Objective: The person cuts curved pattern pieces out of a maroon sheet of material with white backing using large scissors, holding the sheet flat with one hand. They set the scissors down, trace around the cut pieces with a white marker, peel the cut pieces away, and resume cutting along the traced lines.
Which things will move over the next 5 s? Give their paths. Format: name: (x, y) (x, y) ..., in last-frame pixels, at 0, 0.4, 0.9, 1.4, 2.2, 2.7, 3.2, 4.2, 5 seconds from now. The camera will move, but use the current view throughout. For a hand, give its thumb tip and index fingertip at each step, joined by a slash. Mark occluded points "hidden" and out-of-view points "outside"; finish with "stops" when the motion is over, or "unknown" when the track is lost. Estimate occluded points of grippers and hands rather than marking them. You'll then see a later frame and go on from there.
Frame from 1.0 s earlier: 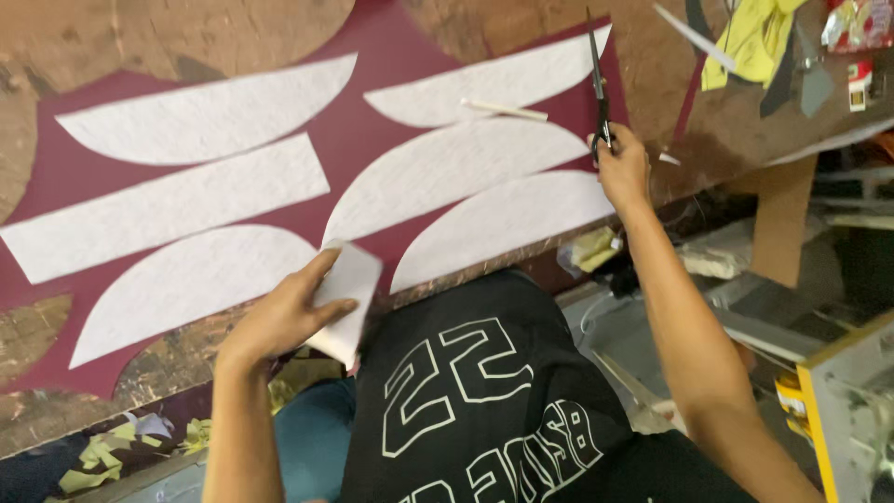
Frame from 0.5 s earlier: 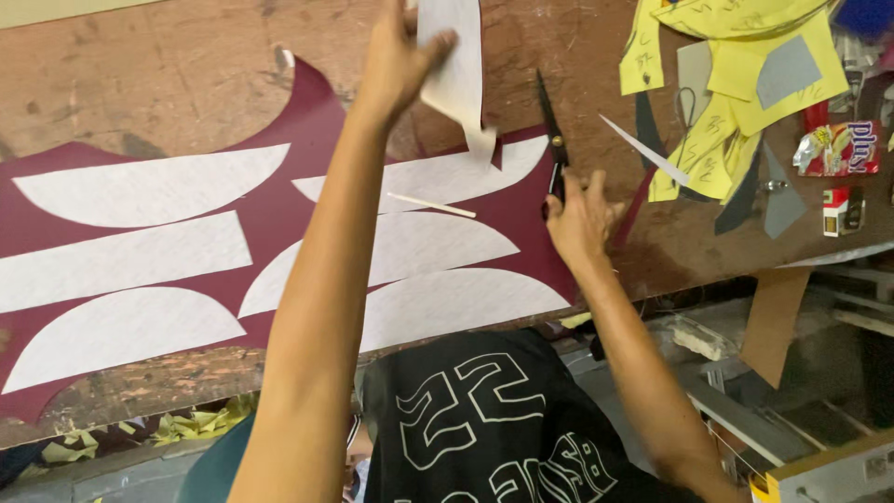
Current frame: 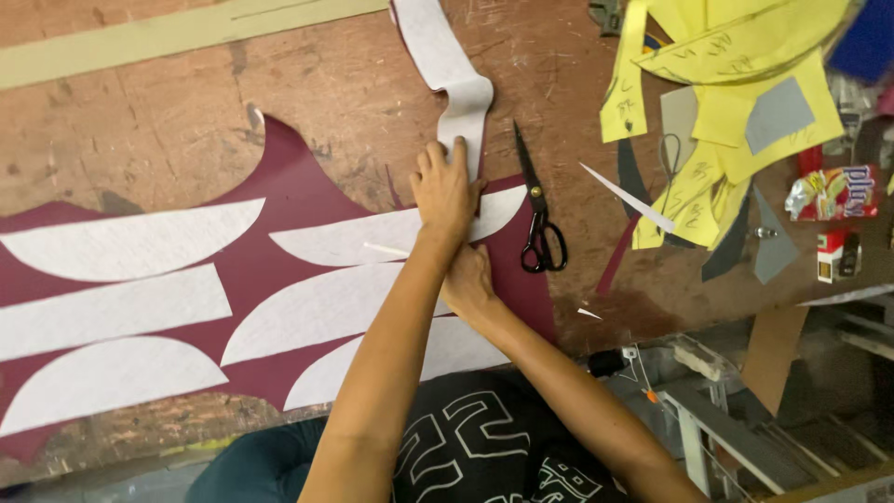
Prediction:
white marker pencil: (400, 251) (400, 246) (407, 248) (518, 198) (509, 194) (495, 175) (457, 154) (469, 144) (472, 169)
maroon cut piece with white backing: (454, 77) (472, 128) (472, 136) (426, 147) (386, 149) (366, 162) stops
left hand: (484, 182)/(461, 137) (469, 178)/(468, 163) (470, 172)/(470, 166) (378, 161)/(378, 148) (365, 197)/(369, 169) (469, 176)/(461, 101) (467, 176)/(461, 97) stops
right hand: (429, 260)/(436, 242) (432, 269)/(439, 253) (455, 275)/(456, 265) (519, 218)/(513, 228) (516, 178)/(495, 190) (501, 185)/(496, 182) (482, 169)/(468, 151) (491, 161)/(480, 147) (495, 180)/(480, 166)

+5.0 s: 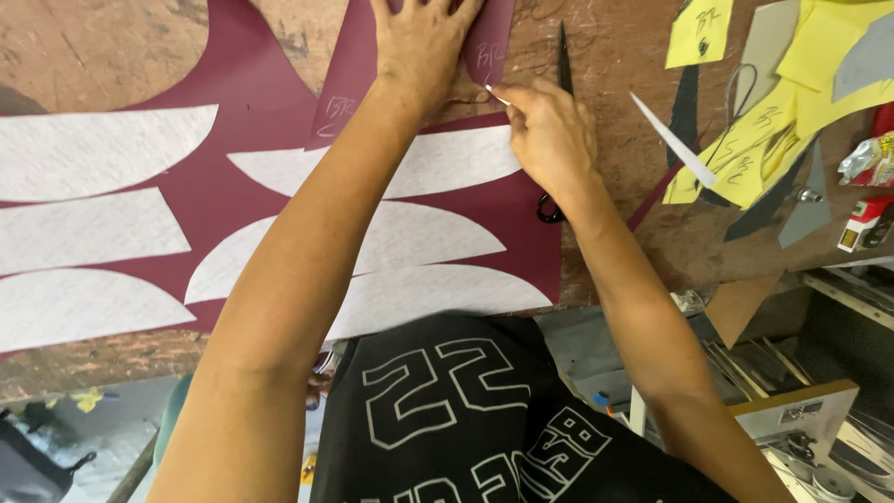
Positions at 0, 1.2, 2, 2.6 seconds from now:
white marker pencil: (500, 98) (419, 120) (493, 231) (439, 268)
maroon cut piece with white backing: (352, 63) (383, 2) (433, 175) (397, 203)
maroon cut piece with white backing: (490, 39) outside (420, 147) (415, 216)
left hand: (476, 99)/outside (380, 113)/(390, 71) (428, 263)/(434, 222) (414, 265)/(412, 237)
right hand: (517, 104)/(501, 82) (441, 149)/(443, 129) (487, 190)/(462, 196) (424, 289)/(436, 235)

